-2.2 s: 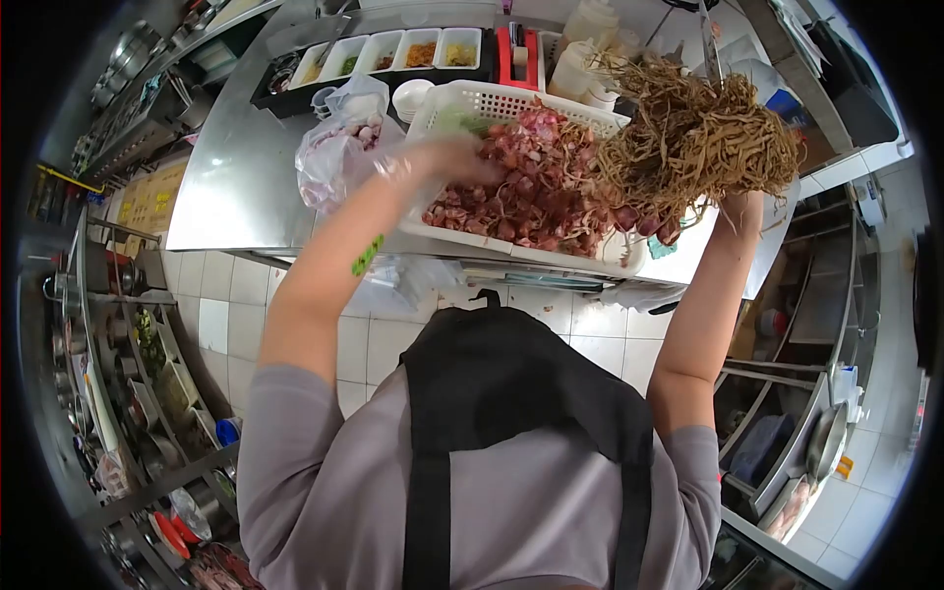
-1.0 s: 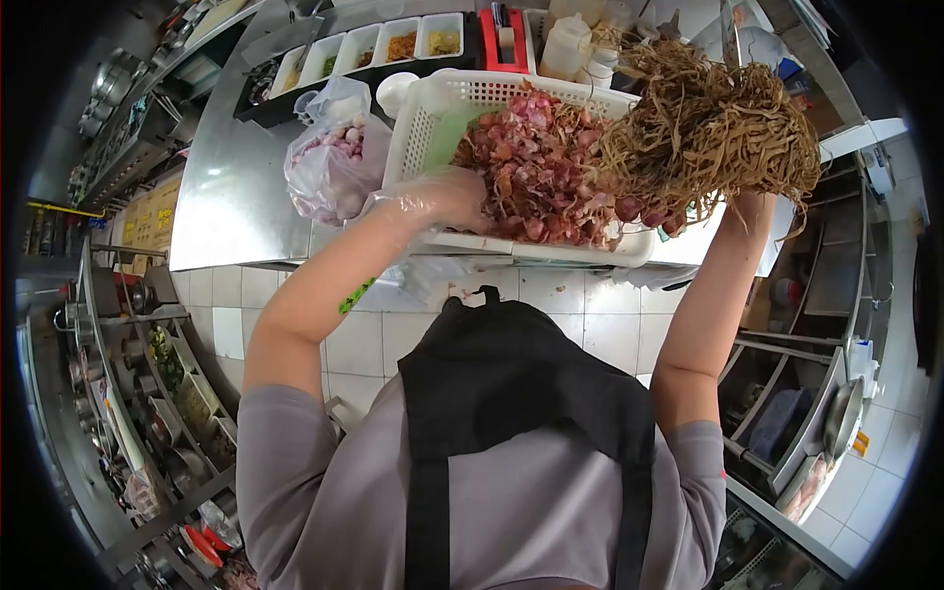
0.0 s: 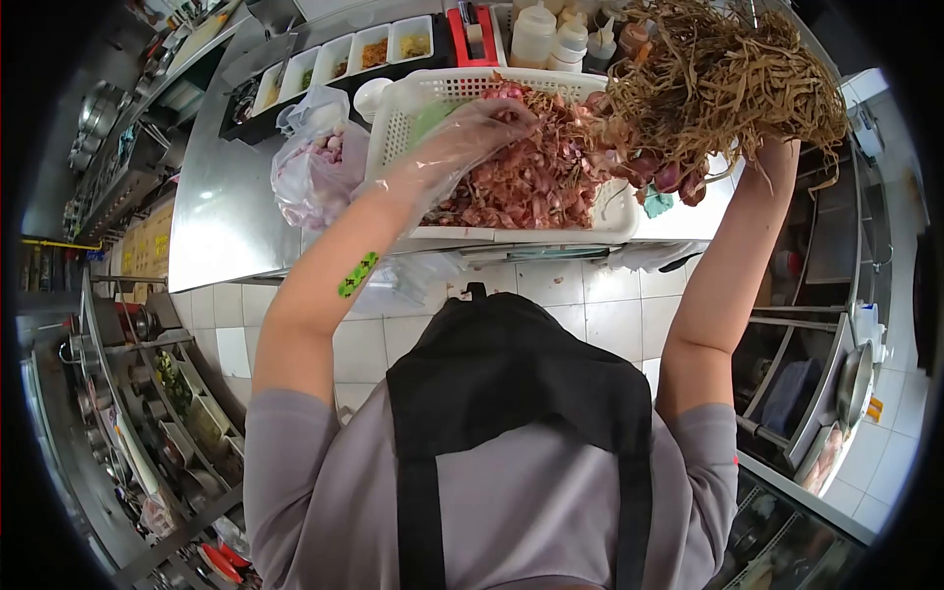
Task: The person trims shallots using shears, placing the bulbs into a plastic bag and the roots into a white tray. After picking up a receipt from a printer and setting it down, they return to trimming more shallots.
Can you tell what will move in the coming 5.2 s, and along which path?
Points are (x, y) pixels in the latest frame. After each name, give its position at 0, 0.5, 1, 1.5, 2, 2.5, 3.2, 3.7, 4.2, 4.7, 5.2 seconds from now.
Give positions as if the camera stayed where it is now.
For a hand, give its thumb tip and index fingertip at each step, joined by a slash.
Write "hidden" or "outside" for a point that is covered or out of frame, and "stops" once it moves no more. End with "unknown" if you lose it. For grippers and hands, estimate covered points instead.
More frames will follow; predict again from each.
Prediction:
large shallot bunch with dried stalks: (711, 97) (705, 84) (724, 108) (745, 131) (743, 130) (750, 110) (745, 112) (758, 134) (737, 114) (573, 80) (438, 141)
small shallot bunch with dried stalks: (516, 100) (516, 100) (528, 98) (556, 127) (522, 108) (575, 81) (526, 128) (553, 149) hidden hidden hidden
small knife with dark handle: (752, 15) outside (765, 29) hidden hidden hidden hidden hidden hidden hidden (494, 46)
left hand: (534, 137)/(538, 137) (446, 149)/(442, 152) (537, 142)/(529, 130) (532, 132)/(531, 113) (496, 75)/(505, 65) (546, 24)/(568, 22) (546, 145)/(552, 137) (538, 120)/(545, 119) (542, 130)/(554, 118) (438, 146)/(440, 142) (393, 124)/(410, 104)
right hand: (756, 74)/(750, 53) (752, 71)/(744, 50) (767, 103)/(761, 79) (769, 121)/(762, 102) (772, 107)/(764, 85) (777, 84)/(767, 61) (779, 86)/(767, 61) (793, 92)/(780, 63) (782, 94)/(764, 63) (630, 46)/(609, 20) (441, 108)/(450, 94)

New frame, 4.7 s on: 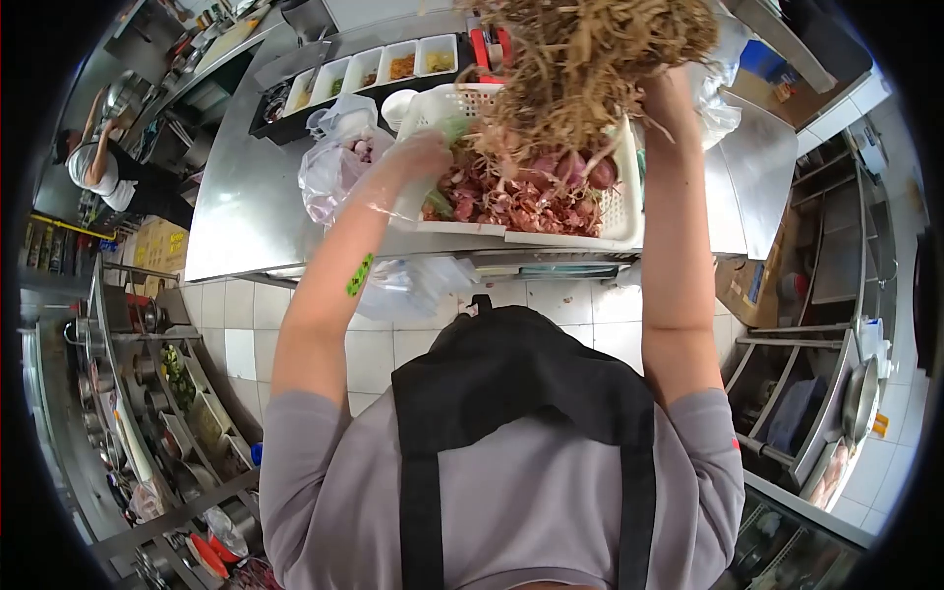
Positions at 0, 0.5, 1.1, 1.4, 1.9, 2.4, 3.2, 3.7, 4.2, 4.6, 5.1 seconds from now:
large shallot bunch with dried stalks: (578, 81) (463, 142) (535, 156) (564, 138) (564, 138) (556, 139) (572, 141) (520, 113) stops
small knife with dark handle: hidden (513, 64) (619, 127) (576, 132) (603, 162) (615, 174) (548, 178) (534, 130) (532, 148) (535, 144) (540, 139)
single shallot bulb: hidden hidden hidden hidden hidden hidden hidden (500, 180) (463, 173) (462, 182) (470, 116)
left hand: (460, 154)/(461, 151) (421, 127)/(437, 111) (524, 130)/(532, 101) (565, 50)/(527, 17) (411, 70)/(379, 41) (513, 143)/(471, 108) (592, 125)/(576, 120) (511, 193)/(484, 178) (476, 174)/(461, 155) (477, 180)/(458, 181) (505, 106)/(494, 118)
right hand: (631, 62)/(614, 39) (465, 118)/(472, 106) (621, 149)/(626, 110) (542, 163)/(540, 158) (601, 181)/(594, 160) (610, 190)/(609, 162) (545, 196)/(540, 176) (551, 145)/(552, 147) (551, 169)/(559, 173) (508, 216)/(505, 208) (557, 163)/(562, 167)

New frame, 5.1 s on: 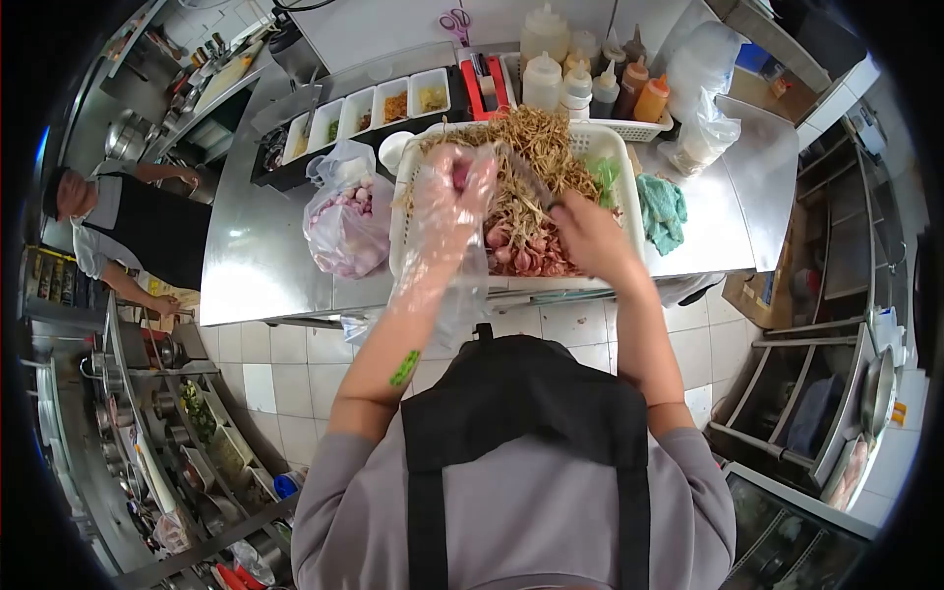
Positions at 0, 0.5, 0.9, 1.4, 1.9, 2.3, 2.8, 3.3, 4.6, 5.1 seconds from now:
small knife with dark handle: (537, 186) (583, 171) (537, 181) (514, 204) (501, 205) (494, 201) (481, 205) (477, 205) (517, 189) (517, 196)
single shallot bulb: (462, 174) (452, 182) (485, 190) (482, 208) (483, 213) (483, 212) (475, 214) (475, 216) (495, 189) (502, 198)
left hand: (496, 162)/(487, 173) (437, 161)/(457, 168) (470, 186)/(485, 180) (461, 192)/(480, 184) (468, 200)/(488, 198) (467, 201)/(481, 193) (460, 200)/(477, 202) (458, 206)/(470, 194) (473, 186)/(492, 169) (489, 187)/(496, 174)
right hand: (555, 211)/(561, 212) (588, 182)/(576, 180) (544, 207)/(540, 188) (510, 219)/(513, 190) (501, 221)/(500, 191) (503, 214)/(504, 185) (490, 220)/(489, 191) (487, 220)/(486, 187) (520, 203)/(517, 177) (522, 209)/(517, 177)

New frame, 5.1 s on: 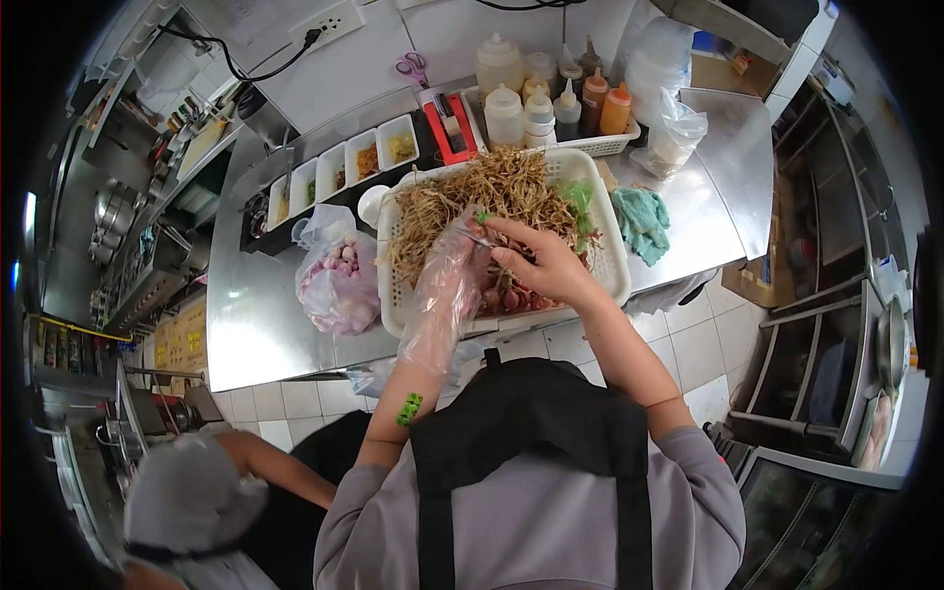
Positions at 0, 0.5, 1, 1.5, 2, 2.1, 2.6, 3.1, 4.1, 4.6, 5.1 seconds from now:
small knife with dark handle: (490, 242) (492, 239) (478, 221) (486, 224) (511, 220) (506, 218) (487, 248) (496, 239) (500, 239) (500, 254) (506, 245)
single shallot bulb: (478, 243) (473, 246) (475, 239) (476, 234) (460, 227) (460, 226) (466, 247) (478, 247) stops
left hand: (463, 236)/(470, 220) (481, 242)/(474, 221) (489, 241)/(485, 218) (470, 232)/(472, 219) (448, 233)/(451, 216) (448, 234)/(452, 216) (461, 247)/(467, 223) (479, 250)/(485, 235) stops
right hand: (497, 255)/(488, 223) (495, 252)/(490, 225) (489, 237)/(494, 231) (493, 231)/(499, 236) (510, 220)/(518, 218) (505, 231)/(509, 216) (492, 261)/(484, 230) (498, 250)/(498, 232) (502, 250)/(501, 233) (508, 266)/(497, 239) (517, 259)/(505, 237)

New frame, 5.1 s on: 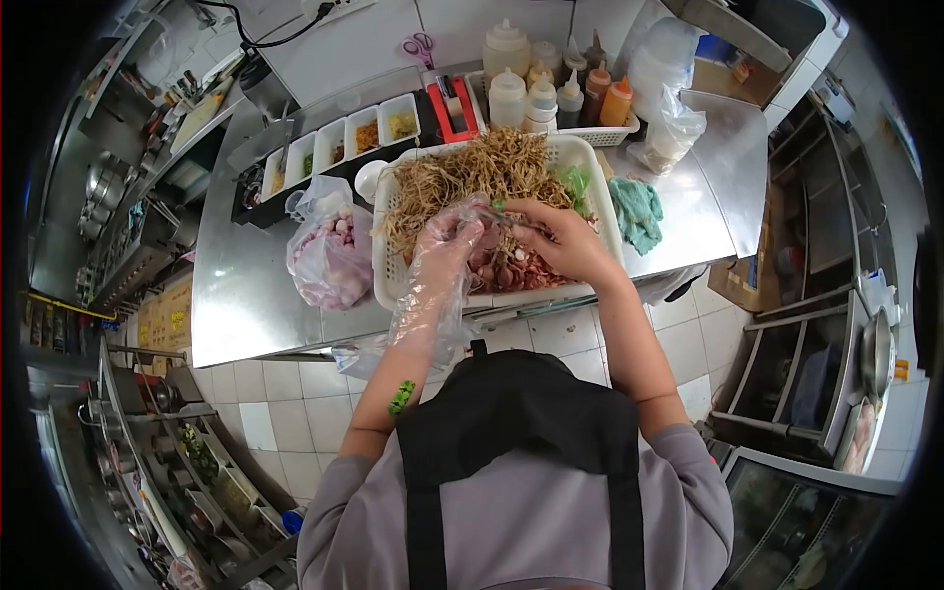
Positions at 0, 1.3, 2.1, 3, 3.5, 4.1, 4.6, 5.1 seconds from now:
small knife with dark handle: (507, 218) (505, 229) (506, 221) (508, 215) (485, 232) (488, 226) (506, 217) (497, 231)
left hand: (482, 225)/(483, 206) (480, 237)/(472, 213) (481, 237)/(474, 215) (463, 222)/(457, 201) (439, 220)/(446, 203) (457, 220)/(454, 206) (468, 223)/(465, 207) (468, 228)/(469, 208)
right hand: (517, 233)/(507, 210) (513, 246)/(501, 217) (509, 231)/(496, 213) (506, 224)/(496, 203) (498, 246)/(489, 207) (498, 239)/(484, 217) (511, 233)/(499, 205) (505, 245)/(488, 223)

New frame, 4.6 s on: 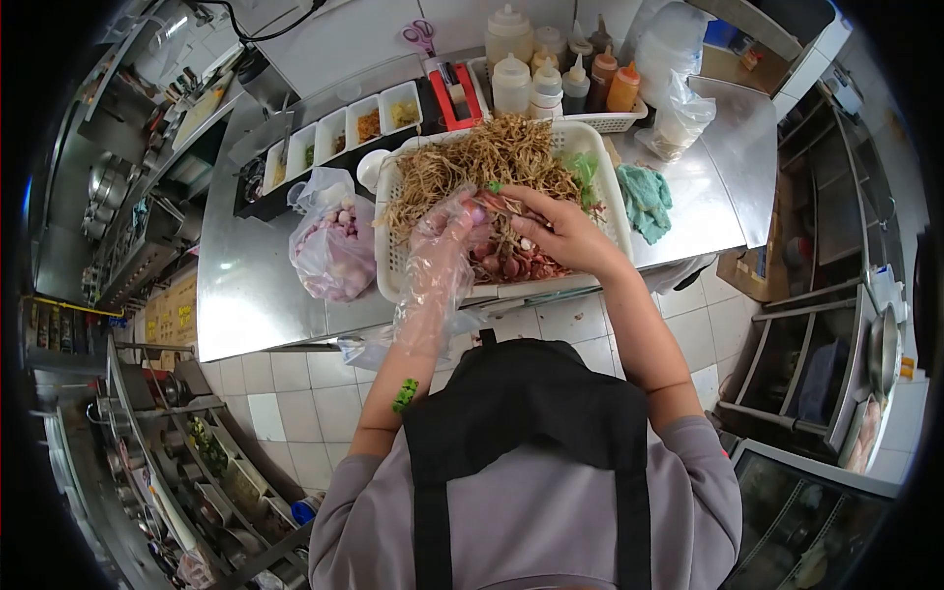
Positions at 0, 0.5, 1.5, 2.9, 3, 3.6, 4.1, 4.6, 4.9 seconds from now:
small knife with dark handle: (510, 206) (501, 221) (509, 203) (506, 219) (503, 214) (494, 222) (494, 221) (508, 207) (501, 217)
single shallot bulb: (474, 212) (473, 217) (468, 208) (456, 212) (455, 212) (460, 207) (461, 214) (465, 211) (456, 204)
left hand: (471, 213)/(468, 196) (471, 218)/(472, 198) (470, 211)/(467, 192) (452, 213)/(458, 195) (451, 213)/(458, 197) (470, 218)/(460, 188) (471, 220)/(464, 194) (456, 220)/(461, 193) (446, 215)/(445, 191)
right hand: (516, 224)/(502, 195) (510, 236)/(492, 213) (507, 217)/(497, 194) (503, 225)/(497, 203) (503, 226)/(495, 203) (502, 234)/(491, 208) (500, 232)/(486, 208) (511, 217)/(503, 196) (509, 228)/(505, 195)

